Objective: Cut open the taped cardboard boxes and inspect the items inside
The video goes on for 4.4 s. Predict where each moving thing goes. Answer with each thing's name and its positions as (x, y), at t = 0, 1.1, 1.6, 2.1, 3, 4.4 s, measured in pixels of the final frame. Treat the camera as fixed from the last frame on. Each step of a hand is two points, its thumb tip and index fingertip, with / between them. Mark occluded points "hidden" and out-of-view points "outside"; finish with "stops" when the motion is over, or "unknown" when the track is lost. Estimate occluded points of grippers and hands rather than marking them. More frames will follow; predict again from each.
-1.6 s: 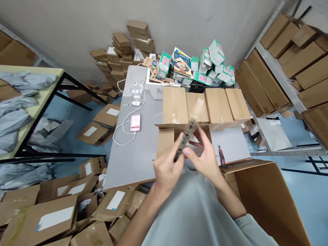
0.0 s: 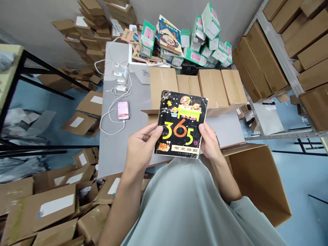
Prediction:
black book with 365 on the cover: (181, 125) (175, 125) (172, 121) (168, 118) (166, 111) (160, 70)
left hand: (163, 125)/(163, 122) (185, 141)/(174, 130) (150, 131)/(149, 141) (144, 132)/(152, 134) (141, 126)/(149, 129) (145, 92)/(151, 83)
right hand: (200, 124)/(188, 118) (181, 125)/(175, 119) (201, 118)/(192, 116) (202, 120)/(192, 118) (200, 115)/(190, 110) (161, 81)/(162, 82)

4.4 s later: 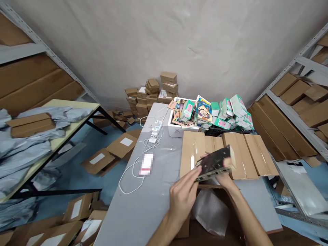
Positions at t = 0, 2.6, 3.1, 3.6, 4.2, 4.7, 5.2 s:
black book with 365 on the cover: (215, 164) (207, 110) stops
open cardboard box with white wrap: (210, 212) outside outside hidden hidden hidden hidden
left hand: (194, 177)/(201, 169) outside unknown

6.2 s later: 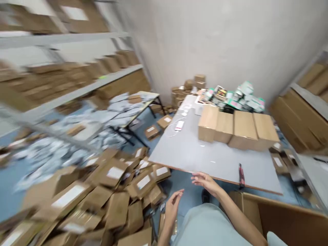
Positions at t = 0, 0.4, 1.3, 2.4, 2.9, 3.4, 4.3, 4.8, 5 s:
taped cardboard box with white label: (266, 130) (266, 130) (266, 130) (271, 136) (270, 147) (269, 151) (213, 148) (204, 150) (204, 153)
left hand: (182, 193)/(184, 195) (211, 160)/(211, 164) (226, 151)/(223, 155) (263, 156)/(261, 149) (262, 168)/(261, 169) (264, 166)/(265, 166) (198, 150)/(197, 145) (185, 147)/(185, 146) (178, 155)/(182, 155)
right hand: (195, 178)/(192, 175) (227, 157)/(224, 157) (250, 151)/(265, 154) (277, 150)/(283, 154) (276, 137)/(280, 136) (268, 133)/(269, 134) (237, 150)/(242, 152) (228, 156)/(228, 155) (227, 163)/(226, 161)

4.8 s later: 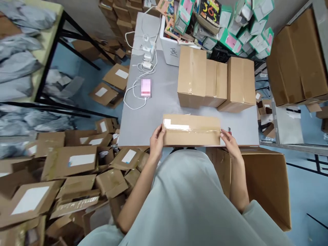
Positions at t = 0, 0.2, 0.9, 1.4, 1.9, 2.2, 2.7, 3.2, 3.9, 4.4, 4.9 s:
taped cardboard box with white label: (192, 131) (191, 130) (197, 137) (195, 130) (195, 129) (203, 137) (200, 130) (198, 129) (195, 130) (194, 130) (198, 134)
left hand: (163, 129)/(162, 124) (156, 136)/(161, 133) (161, 139)/(170, 136) unknown
right hand: (220, 135)/(219, 129) (217, 138)/(215, 132) (219, 139)/(216, 135) (218, 135)/(214, 134) (214, 147)/(212, 138) (226, 132)/(224, 131) (229, 129)/(224, 127) (213, 142)/(213, 139) (214, 142)/(214, 134) (211, 149)/(211, 140) (221, 131)/(220, 129)

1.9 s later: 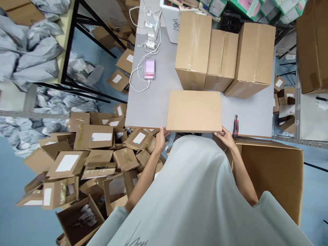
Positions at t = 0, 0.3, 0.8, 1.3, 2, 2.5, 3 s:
taped cardboard box with white label: (194, 111) (200, 118) (198, 112) (198, 113) (194, 113) stops
left hand: (162, 124)/(171, 126) (169, 119)/(167, 116) (164, 114)/(168, 113) (179, 128)/(177, 124) (169, 121)/(170, 120) (165, 123)/(172, 127) (162, 111)/(167, 117)
right hand: (215, 133)/(215, 125) (228, 116)/(227, 117) (233, 114)/(229, 113) (215, 129)/(216, 126) (215, 128)/(217, 120) (212, 135)/(213, 127) (223, 115)/(223, 113)

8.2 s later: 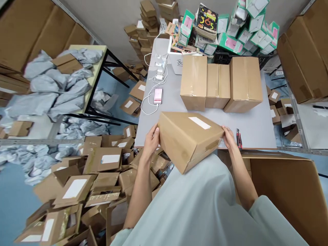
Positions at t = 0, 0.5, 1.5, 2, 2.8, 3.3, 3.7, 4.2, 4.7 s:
taped cardboard box with white label: (190, 139) (200, 127) (200, 121) (194, 123) (194, 132) (196, 133) (204, 127) stops
tall taped cardboard box: (194, 81) (194, 81) (194, 81) (194, 81) (194, 81) (194, 81) (194, 81) (216, 83) (219, 81)
small taped cardboard box: (218, 85) (218, 85) (218, 85) (218, 85) (218, 85) (218, 85) (215, 87) (235, 89) (239, 87)
large taped cardboard box: (245, 83) (245, 83) (245, 83) (245, 83) (245, 83) (245, 83) (253, 87) (262, 91) (267, 87)
left hand: (159, 127)/(161, 122) (178, 117)/(179, 116) (174, 123)/(173, 121) (167, 119)/(165, 118) (162, 127)/(164, 128) (169, 130)/(167, 128) (185, 88)/(180, 88) (210, 95)/(206, 93) (186, 107)/(180, 101)
right hand: (222, 125)/(220, 128) (221, 139)/(224, 132) (226, 120)/(221, 123) (223, 126)/(219, 129) (223, 127)/(223, 120) unknown

